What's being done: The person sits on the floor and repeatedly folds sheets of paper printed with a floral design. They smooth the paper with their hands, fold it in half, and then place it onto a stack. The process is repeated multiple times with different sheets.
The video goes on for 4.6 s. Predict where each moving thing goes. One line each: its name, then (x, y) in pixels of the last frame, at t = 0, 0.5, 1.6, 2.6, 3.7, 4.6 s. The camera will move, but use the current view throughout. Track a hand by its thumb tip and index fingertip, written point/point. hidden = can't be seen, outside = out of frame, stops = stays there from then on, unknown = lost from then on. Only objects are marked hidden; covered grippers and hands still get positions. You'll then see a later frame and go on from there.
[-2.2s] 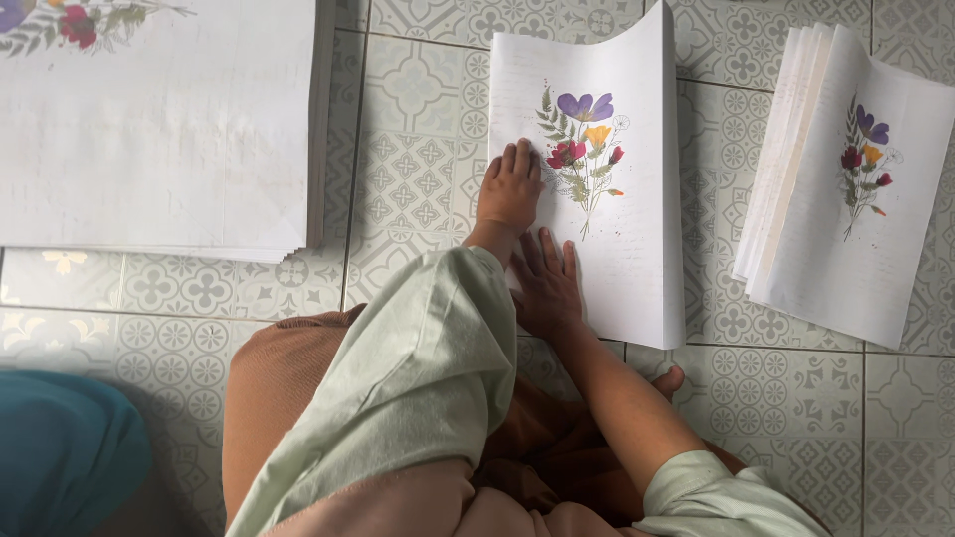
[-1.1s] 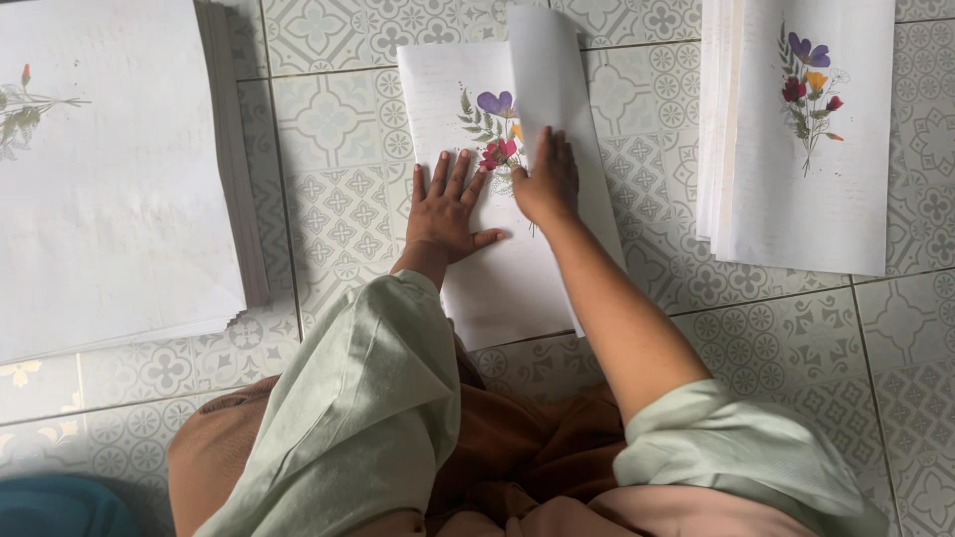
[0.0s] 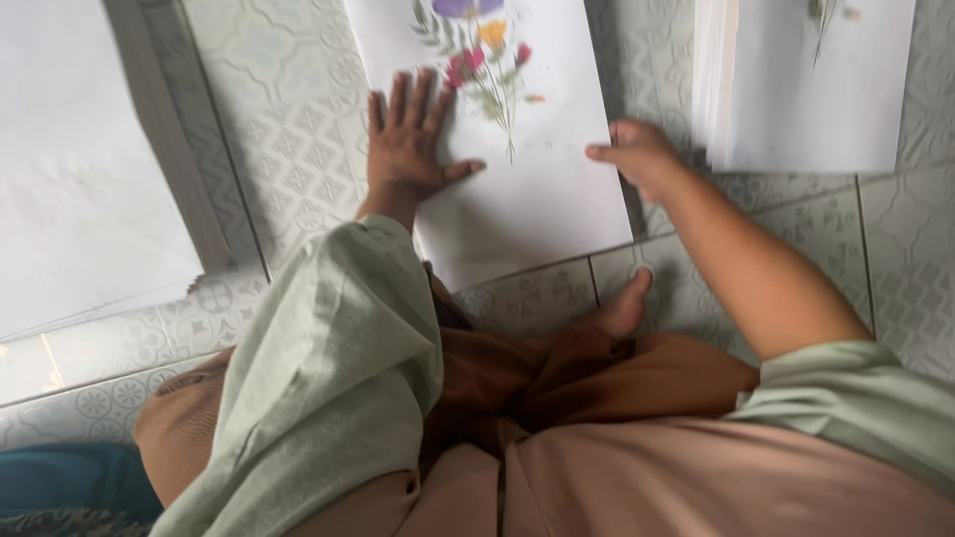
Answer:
left hand: (484, 167)/(450, 87) (484, 176)/(451, 96) (486, 173)/(453, 90) (489, 171)/(453, 91) (483, 206)/(501, 182) (542, 301)/(580, 264)
right hand: (587, 154)/(594, 141) (481, 157)/(493, 101) (517, 83)/(527, 38) (531, 140)/(523, 101) (526, 236)/(525, 187) (526, 61)/(522, 10)

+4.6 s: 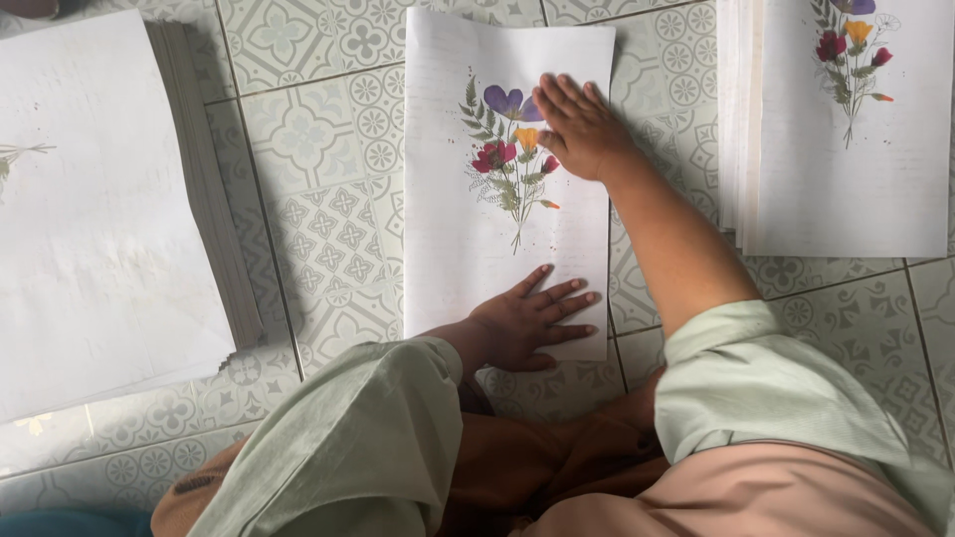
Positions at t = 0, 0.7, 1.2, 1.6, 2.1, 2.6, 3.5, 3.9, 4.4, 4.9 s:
white floral-print paper sheet: (507, 186) (507, 187) (499, 188) (490, 197) (502, 204) (498, 210) (483, 195) (480, 181) (474, 173) (747, 86)
left hand: (553, 368)/(593, 331) (562, 326)/(553, 249) (546, 274)/(516, 224) (438, 361)/(474, 307) (443, 365)/(482, 314) (438, 367)/(477, 314) (446, 331)/(462, 266) (409, 278)/(379, 276) (377, 276)/(369, 263) (636, 182)/(622, 146)
right hand: (537, 135)/(533, 89) (536, 202)/(536, 152) (554, 406)/(533, 372) (495, 302)/(473, 267) (401, 96)/(407, 46) (388, 102)/(403, 52) (481, 309)/(495, 270) (542, 294)/(586, 263) (557, 282)/(571, 274) (856, 197)/(867, 181)

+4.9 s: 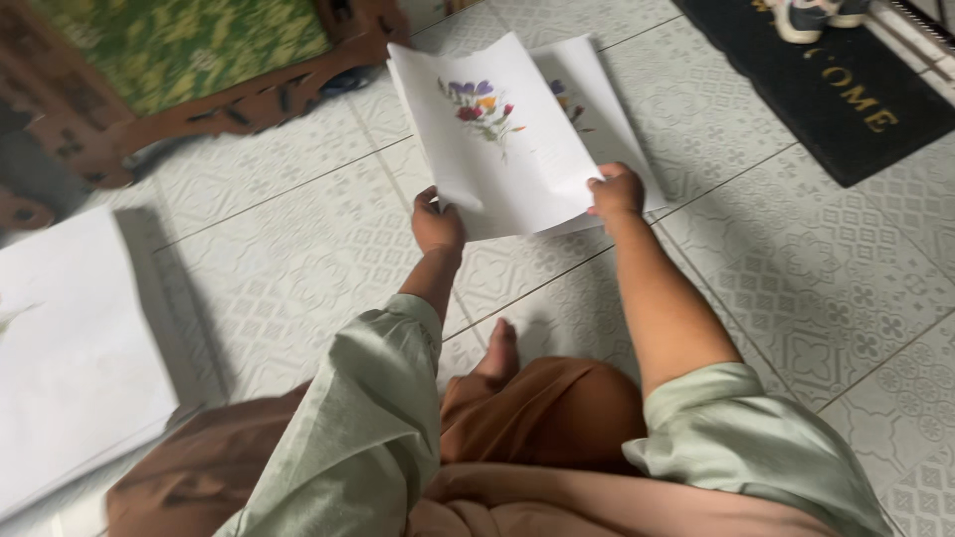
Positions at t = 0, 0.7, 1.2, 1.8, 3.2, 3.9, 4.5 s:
white floral-print paper sheet: (500, 142) (559, 128) (567, 125) stops
white floral-print paper sheet: (60, 358) (60, 358) (60, 358) (60, 358) (126, 331) (396, 216) (411, 231)
left hand: (448, 209)/(434, 192) (536, 195)/(505, 188) (452, 206)/(421, 200) (75, 330)/(40, 346) (46, 426)/outside (274, 263)/(254, 262) (303, 306)/(290, 311)
right hand: (588, 180)/(594, 171) (680, 174)/(675, 179) (666, 154)/(673, 155) (322, 195)/(323, 185) (241, 318)/(252, 285) (504, 236)/(511, 213) (492, 255)/(518, 241)

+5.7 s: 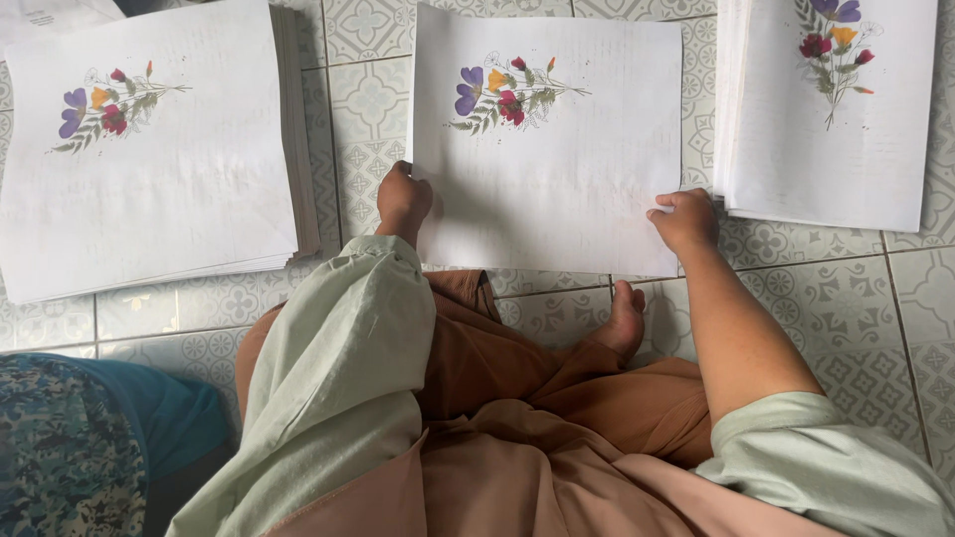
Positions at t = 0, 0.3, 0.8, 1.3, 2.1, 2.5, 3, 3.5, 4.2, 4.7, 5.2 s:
white floral-print paper sheet: (545, 145) (538, 139) (525, 112) (526, 133) (525, 152) (524, 155) (532, 121) (540, 98) (550, 79) (557, 111) (549, 133)
left hand: (421, 183)/(411, 175) (412, 171)/(399, 169) (429, 155)/(422, 157) (428, 170)/(400, 166) (410, 187)/(397, 178) (403, 168)/(386, 173) (391, 123)/(377, 145) (384, 111)/(356, 137) (384, 111)/(357, 135) (405, 134)/(380, 166) (420, 186)/(401, 188)
right hand: (654, 213)/(657, 204) (668, 192)/(685, 185) (646, 203)/(671, 183) (658, 201)/(681, 188) (661, 236)/(663, 226) (663, 178)/(670, 180) (723, 131)/(725, 135) (769, 107)/(773, 111) (764, 103)/(774, 112) (729, 158)/(744, 162) (681, 182)/(692, 194)

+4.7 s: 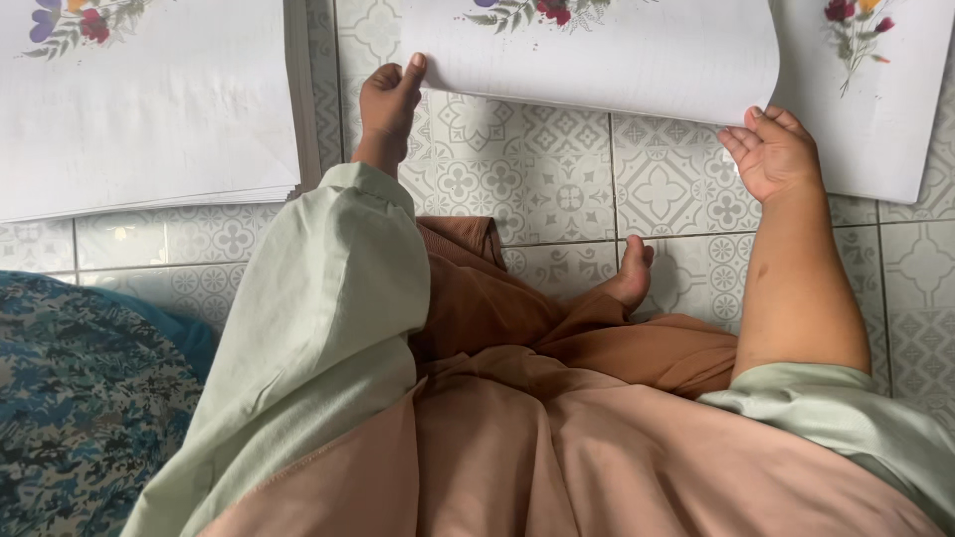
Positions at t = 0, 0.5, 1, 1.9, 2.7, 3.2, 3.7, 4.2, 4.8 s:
white floral-print paper sheet: (589, 37) (571, 73) (561, 92) (560, 78) (557, 76) (551, 72) (561, 70) (548, 75) (544, 73)
left hand: (422, 60)/(392, 93) (428, 125)/(406, 127) (421, 132)/(407, 136) (550, 134)/(542, 96) (548, 136)/(536, 99) (545, 137)/(532, 100) (546, 140)/(535, 103) (553, 145)/(528, 97) (554, 145)/(525, 95)
right hand: (749, 111)/(763, 115) (693, 138)/(702, 152) (681, 152)/(695, 159) (584, 139)/(588, 99) (584, 140)/(586, 111) (582, 142)/(590, 110) (583, 143)/(591, 110) (573, 135)/(586, 101) (560, 142)/(581, 103)

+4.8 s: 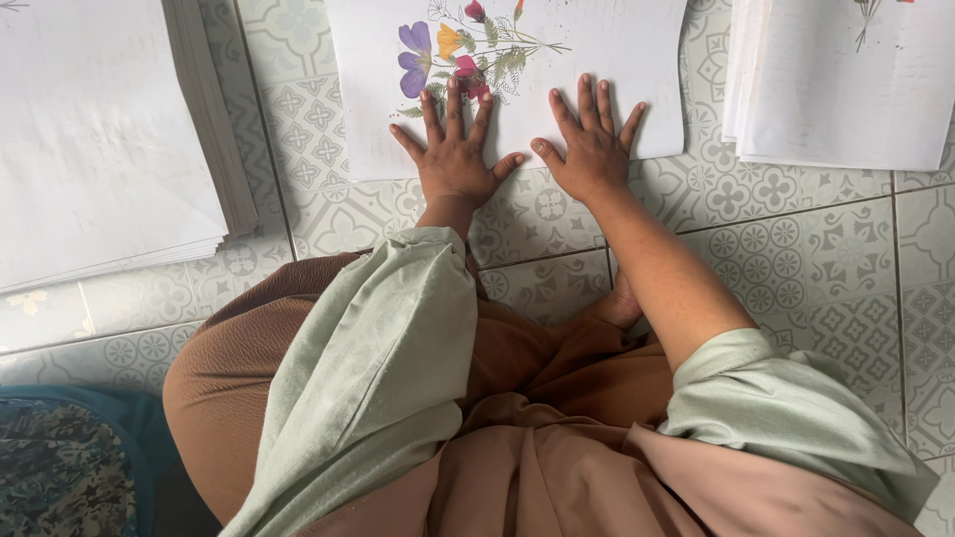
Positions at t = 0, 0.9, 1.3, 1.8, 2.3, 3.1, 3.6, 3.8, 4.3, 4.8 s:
white floral-print paper sheet: (507, 63) (509, 55) (514, 55) (534, 127) (532, 140) (523, 138) (529, 139) (528, 137) (531, 128) (530, 120)
left hand: (528, 153)/(487, 91) (461, 129)/(390, 97) (466, 132)/(392, 98) (493, 225)/(495, 167) (489, 220)/(505, 171) (495, 220)/(509, 178) (494, 228)/(510, 174) (500, 191)/(500, 131) (503, 25)/outside (495, 16)/outside
right hand: (534, 142)/(554, 91) (527, 148)/(553, 90) (588, 139)/(621, 90) (650, 223)/(658, 194) (547, 201)/(554, 167) (508, 82)/(528, 54) (500, 11)/outside (502, 21)/outside (509, 20)/outside outside

